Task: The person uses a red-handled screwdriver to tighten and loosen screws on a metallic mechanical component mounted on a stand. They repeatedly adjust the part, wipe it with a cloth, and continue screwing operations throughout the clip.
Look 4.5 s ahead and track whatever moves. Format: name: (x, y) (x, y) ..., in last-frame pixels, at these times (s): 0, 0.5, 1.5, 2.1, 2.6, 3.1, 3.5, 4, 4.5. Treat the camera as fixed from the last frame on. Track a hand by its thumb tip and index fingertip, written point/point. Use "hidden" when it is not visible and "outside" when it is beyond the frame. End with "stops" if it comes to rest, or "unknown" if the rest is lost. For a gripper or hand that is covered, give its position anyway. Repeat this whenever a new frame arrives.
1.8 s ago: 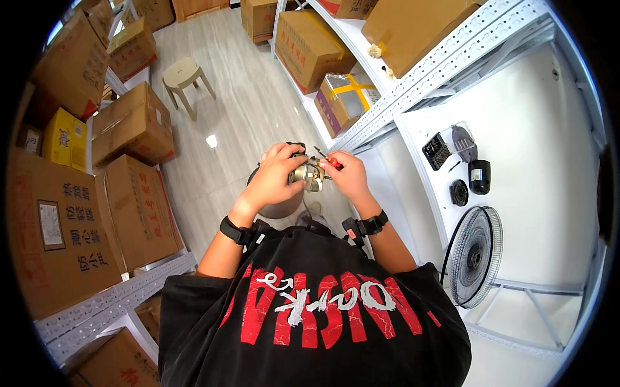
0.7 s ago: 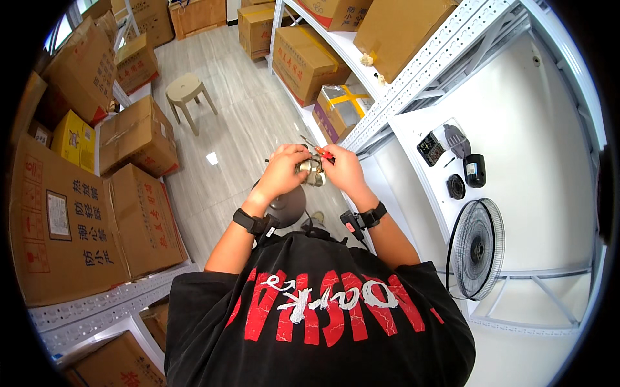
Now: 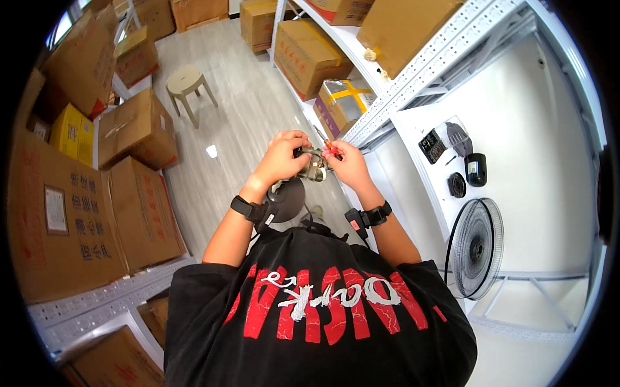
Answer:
red-handled screwdriver: (330, 146) (323, 157) (435, 148) (418, 140) (421, 137) (433, 132) (394, 120) (329, 131) (339, 148)
metal fan motor on a stand: (313, 165) (301, 166) (296, 172) (297, 174) (303, 166) (305, 165) (310, 167) stops
left hand: (306, 156)/(308, 146) (300, 147)/(298, 148) (287, 159)/(287, 156) (291, 157)/(287, 156) (292, 151)/(293, 147) (294, 146)/(294, 143) (336, 131)/(337, 125) (312, 130)/(316, 129) (304, 145)/(306, 143)
right hand: (326, 155)/(325, 149) (321, 165)/(317, 158) (431, 151)/(433, 152) (421, 144)/(421, 143) (425, 144)/(426, 143) (431, 136)/(432, 135) (387, 124)/(387, 119) (320, 136)/(320, 126) (334, 153)/(335, 144)

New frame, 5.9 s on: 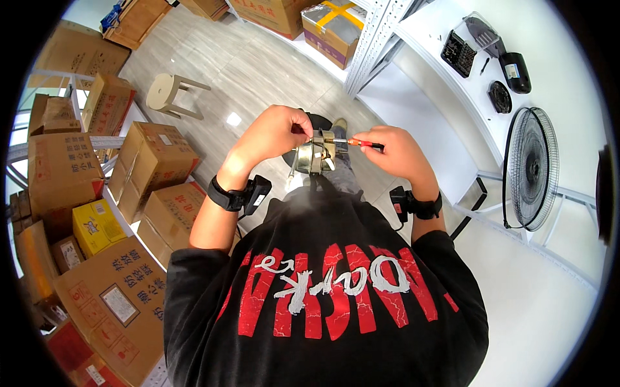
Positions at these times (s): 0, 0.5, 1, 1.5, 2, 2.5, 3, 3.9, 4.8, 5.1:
red-handled screwdriver: (356, 142) (359, 144) (362, 147) (361, 148) (359, 146) (360, 149) (357, 152) (366, 138) stops
left hand: (303, 138)/(308, 134) (304, 137)/(307, 135) (306, 137)/(307, 135) (306, 137)/(308, 134) (304, 137)/(307, 134) (311, 140)/(320, 135) (311, 138)/(318, 133) (317, 135)/(322, 128) stops
right hand: (368, 149)/(359, 140) (368, 151)/(361, 139) (369, 155)/(368, 146) (369, 154)/(367, 146) (368, 155)/(366, 144) (367, 159)/(369, 151) (364, 165)/(372, 156) (369, 146)/(374, 137) stops

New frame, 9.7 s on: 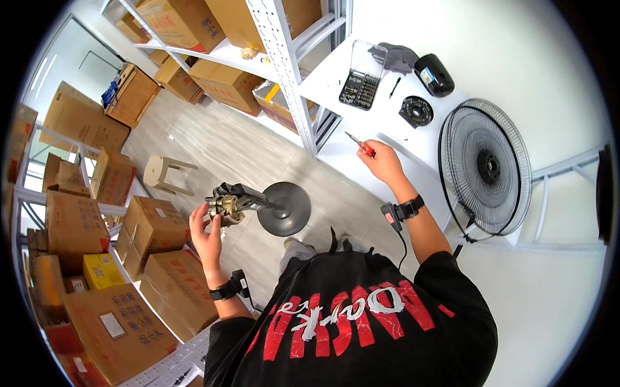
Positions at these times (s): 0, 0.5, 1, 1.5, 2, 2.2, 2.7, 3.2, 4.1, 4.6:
red-handled screwdriver: (361, 145) (353, 80) (347, 86) (343, 82) (344, 81) (342, 85) (340, 84) (346, 88) (342, 66) (292, 189)
left hand: (217, 217)/(207, 204) (206, 233)/(199, 225) (213, 241)/(204, 236) (239, 248)/(231, 244) (242, 243)/(233, 238) (244, 243)/(236, 238) (247, 250)/(238, 244) (243, 243)/(236, 237) (233, 246)/(227, 240) (296, 190)/(292, 179)
right hand: (358, 152)/(364, 151) (356, 86)/(358, 87) (356, 92)/(358, 88) (350, 86)/(353, 83) (350, 86)/(354, 83) (350, 88)/(353, 83) (347, 87)/(349, 84) (356, 91)/(352, 88) (347, 76)/(348, 73) (306, 177)/(300, 174)

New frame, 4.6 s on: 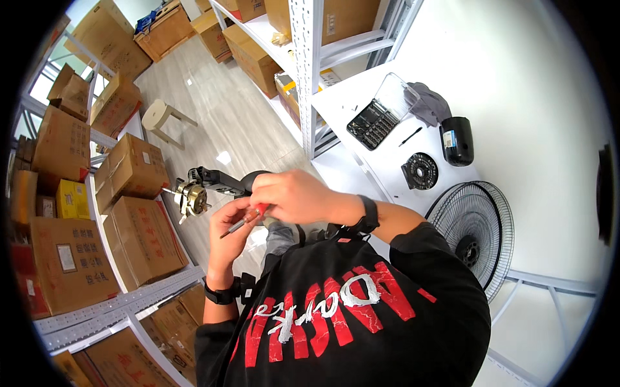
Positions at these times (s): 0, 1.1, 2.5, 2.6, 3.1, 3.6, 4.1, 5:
red-handled screwdriver: (248, 218) (222, 213) (200, 212) (200, 212) (203, 212) (208, 207) stops
left hand: (255, 214)/(255, 202) (217, 233)/(218, 226) (192, 204)/(192, 200) stops
right hand: (267, 210)/(261, 206) (227, 229)/(226, 222) (204, 213)/(199, 211) (204, 213)/(199, 212) (205, 212)/(203, 211) (209, 207)/(209, 204) (207, 209)/(208, 202) (207, 214)/(206, 206)

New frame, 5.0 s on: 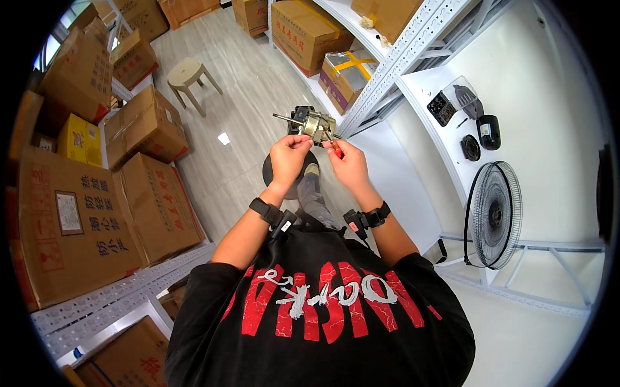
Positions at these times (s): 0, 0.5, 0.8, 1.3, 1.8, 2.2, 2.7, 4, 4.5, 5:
red-handled screwdriver: (335, 147) (335, 148) (336, 145) (345, 142) (344, 147) (343, 144) (336, 146) (331, 145) (348, 149) (347, 157)
left hand: (309, 141)/(307, 138) (302, 137)/(303, 136) (306, 144)/(306, 140) (323, 151)/(324, 148) (312, 151)/(314, 144) (320, 152)/(321, 146) (307, 142)/(307, 138) stops
right hand: (328, 151)/(326, 144) (329, 153)/(325, 147) (328, 154)/(321, 149) (336, 149)/(331, 148) (335, 155)/(333, 149) (334, 152)/(331, 145) (330, 154)/(326, 148) (324, 154)/(320, 149) (344, 160)/(341, 150) (354, 165)/(348, 154)

